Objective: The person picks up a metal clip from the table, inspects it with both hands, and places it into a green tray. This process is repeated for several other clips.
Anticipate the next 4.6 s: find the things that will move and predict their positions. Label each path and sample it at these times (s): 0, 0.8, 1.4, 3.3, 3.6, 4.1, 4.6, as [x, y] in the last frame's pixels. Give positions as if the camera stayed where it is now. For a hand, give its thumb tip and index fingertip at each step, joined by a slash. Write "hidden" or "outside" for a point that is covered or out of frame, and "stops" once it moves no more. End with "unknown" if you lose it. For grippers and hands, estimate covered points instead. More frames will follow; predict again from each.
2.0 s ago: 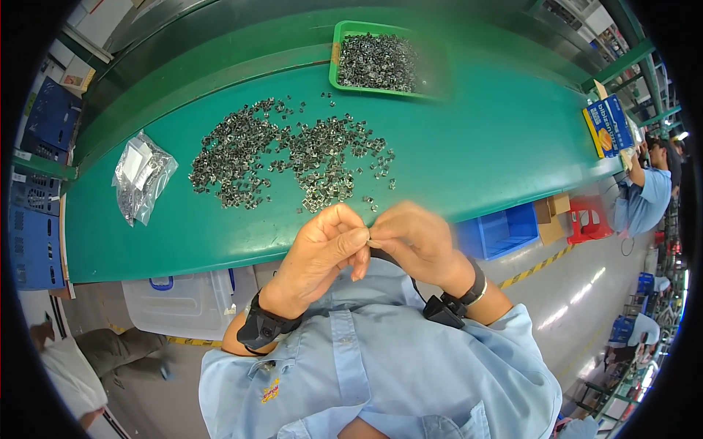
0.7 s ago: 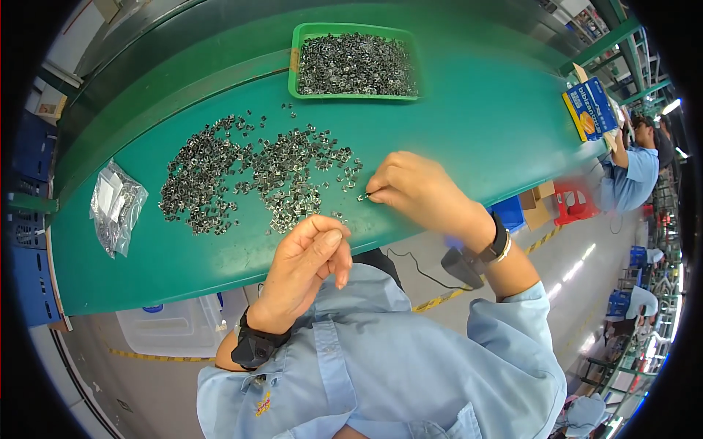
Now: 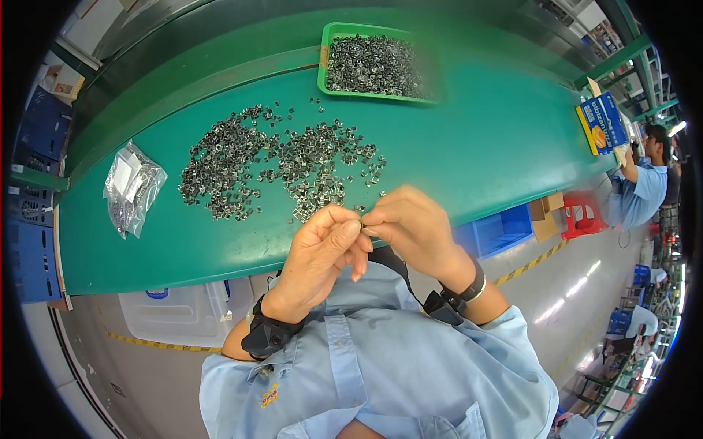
small metal clip: hidden hidden hidden [381, 164] [379, 190] [362, 225] [360, 225]
right hand: [368, 231]/[370, 220] [369, 233]/[372, 224] [365, 241]/[370, 233] [395, 172]/[393, 160] [390, 198]/[391, 184] [371, 232]/[372, 218] [370, 232]/[370, 220]

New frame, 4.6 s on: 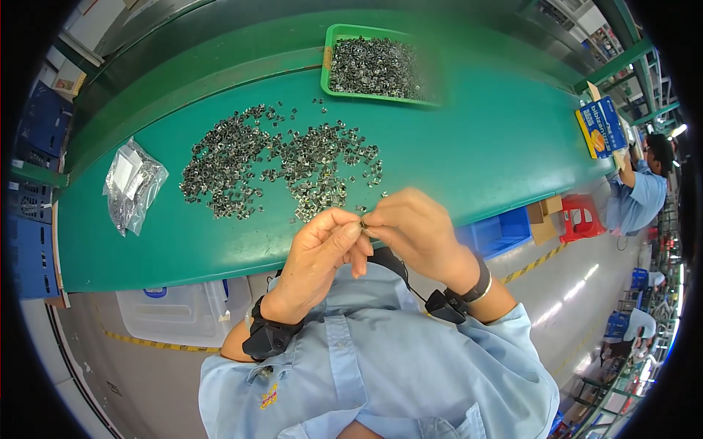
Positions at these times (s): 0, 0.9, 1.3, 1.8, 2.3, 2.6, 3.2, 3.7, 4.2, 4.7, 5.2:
small metal clip: [362, 225] [362, 245] [362, 229] [363, 227] [367, 233] [367, 229] [366, 234] [369, 230] hidden hidden hidden
small metal clip: [384, 194] [384, 194] [384, 194] [384, 194] [384, 194] [384, 194] [384, 194] [384, 194] [384, 194] [384, 194] [369, 213]
left hand: [349, 223]/[359, 229] [350, 238]/[357, 249] [346, 223]/[360, 230] [351, 220]/[357, 229] [355, 222]/[354, 230] [357, 222]/[358, 226] [352, 228]/[357, 232] [353, 220]/[361, 232] [335, 218]/[350, 224] [336, 217]/[349, 225] [347, 219]/[360, 224]
right hand: [372, 233]/[373, 220] [370, 250]/[368, 238] [370, 234]/[370, 221] [370, 232]/[370, 221] [369, 237]/[372, 226] [372, 236]/[374, 225] [369, 237]/[372, 230] [372, 235]/[376, 228] [421, 61]/[420, 61] [387, 198]/[395, 186] [378, 224]/[372, 184]

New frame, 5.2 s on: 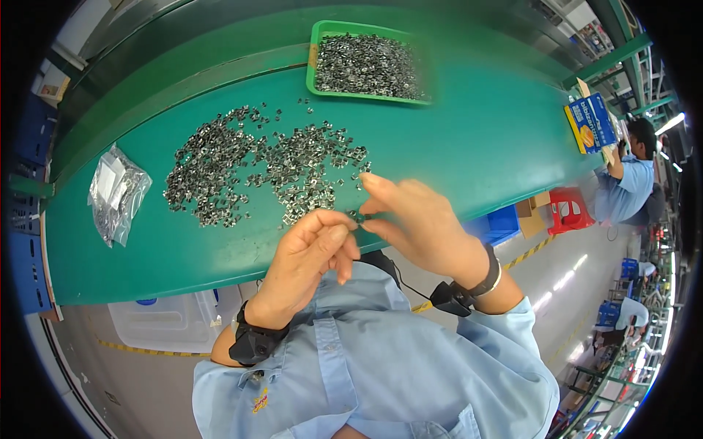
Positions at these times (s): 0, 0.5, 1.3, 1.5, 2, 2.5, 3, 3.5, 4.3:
small metal clip: [360, 218] [346, 224] [348, 223] [347, 229] [355, 231] [356, 240] [356, 236] [357, 231] hidden
left hand: [338, 225]/[351, 228] [333, 220]/[345, 224] [336, 226]/[345, 225] [336, 229]/[342, 231] [345, 230]/[346, 234] [339, 233]/[347, 239] [346, 230]/[347, 238] [342, 221]/[349, 232] [316, 215]/[331, 209]
right hand: [370, 228]/[363, 189] [360, 232]/[334, 204] [358, 233]/[357, 223] [357, 236]/[356, 227] [362, 238]/[363, 228] [359, 246]/[362, 235] [363, 241]/[364, 233] [360, 235]/[362, 229] [384, 137]/[381, 128]

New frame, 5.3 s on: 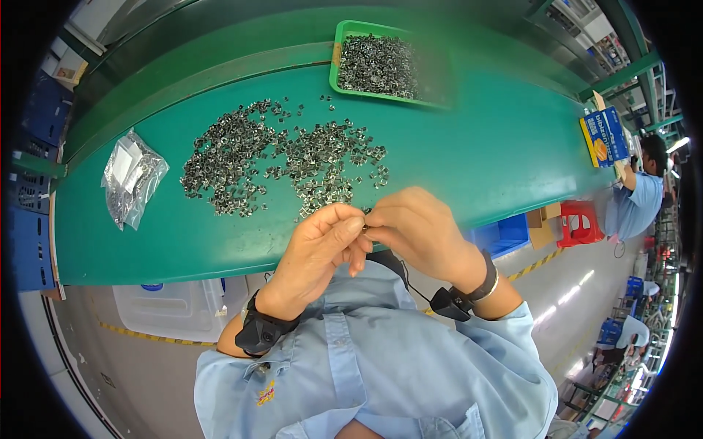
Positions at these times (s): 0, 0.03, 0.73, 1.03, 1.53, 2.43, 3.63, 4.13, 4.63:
small metal clip: hidden hidden hidden hidden hidden hidden hidden [390, 158] [370, 220]
left hand: [351, 218]/[368, 223] [351, 218]/[367, 223] [350, 221]/[355, 228] [356, 227]/[361, 236] [361, 222]/[366, 229] [358, 222]/[363, 229] [340, 212]/[354, 206] [340, 213]/[353, 209] [356, 215]/[374, 212]
right hand: [370, 235]/[375, 221] [371, 235]/[375, 221] [372, 235]/[376, 225] [373, 242]/[379, 228] [380, 234]/[385, 228] [372, 234]/[380, 227] [419, 152]/[405, 147] [401, 161]/[396, 152] [374, 228]/[378, 210]

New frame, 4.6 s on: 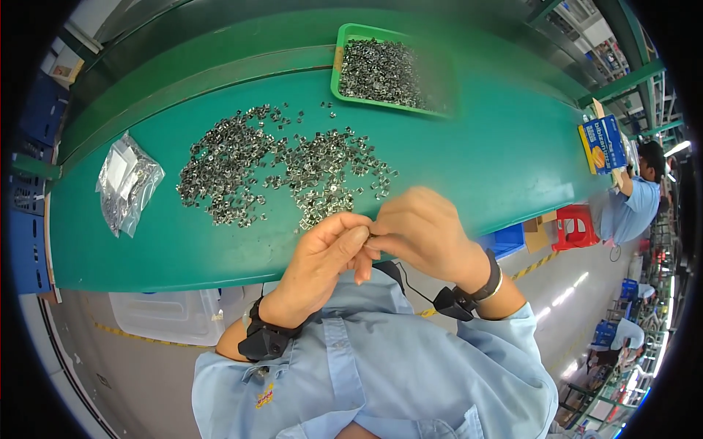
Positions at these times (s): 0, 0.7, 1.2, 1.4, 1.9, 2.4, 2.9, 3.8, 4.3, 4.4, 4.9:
small metal clip: [370, 234] [362, 236] [363, 243] [370, 254] [377, 252] [377, 250] [375, 242] hidden hidden hidden hidden
small metal clip: hidden hidden hidden hidden hidden hidden hidden hidden [393, 209] [385, 224] [374, 229]
left hand: [357, 229]/[374, 225] [349, 234]/[365, 236] [350, 237]/[356, 242] [356, 245]/[363, 251] [361, 244]/[369, 250] [364, 243]/[365, 251] [363, 229]/[366, 241] [343, 218]/[357, 212] [365, 223]/[375, 219] [369, 226]/[377, 223] [364, 234]/[368, 238]
right hand: [374, 242]/[379, 225] [374, 246]/[374, 233] [371, 249]/[375, 240] [374, 258]/[380, 248] [380, 254]/[385, 244] [378, 253]/[383, 251] [377, 245]/[384, 238] [411, 150]/[411, 141] [400, 211]/[400, 203] [395, 226]/[394, 218] [383, 238]/[383, 225]

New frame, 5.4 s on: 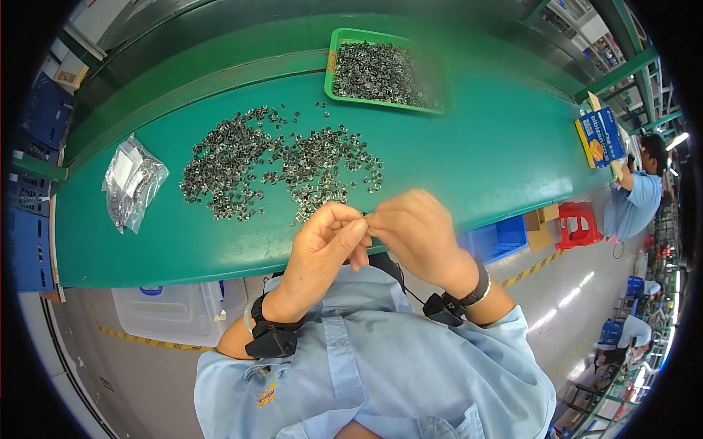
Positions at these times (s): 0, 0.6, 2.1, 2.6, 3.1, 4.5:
left hand: [357, 222]/[363, 226] [358, 223]/[362, 231] [363, 222]/[367, 232] [347, 200]/[362, 198] [341, 210]/[357, 205] [349, 218]/[360, 220]
right hand: [375, 228]/[377, 220] [378, 235]/[381, 224] [377, 237]/[382, 228] [399, 149]/[400, 142] [396, 161]/[396, 152] [373, 226]/[375, 214]

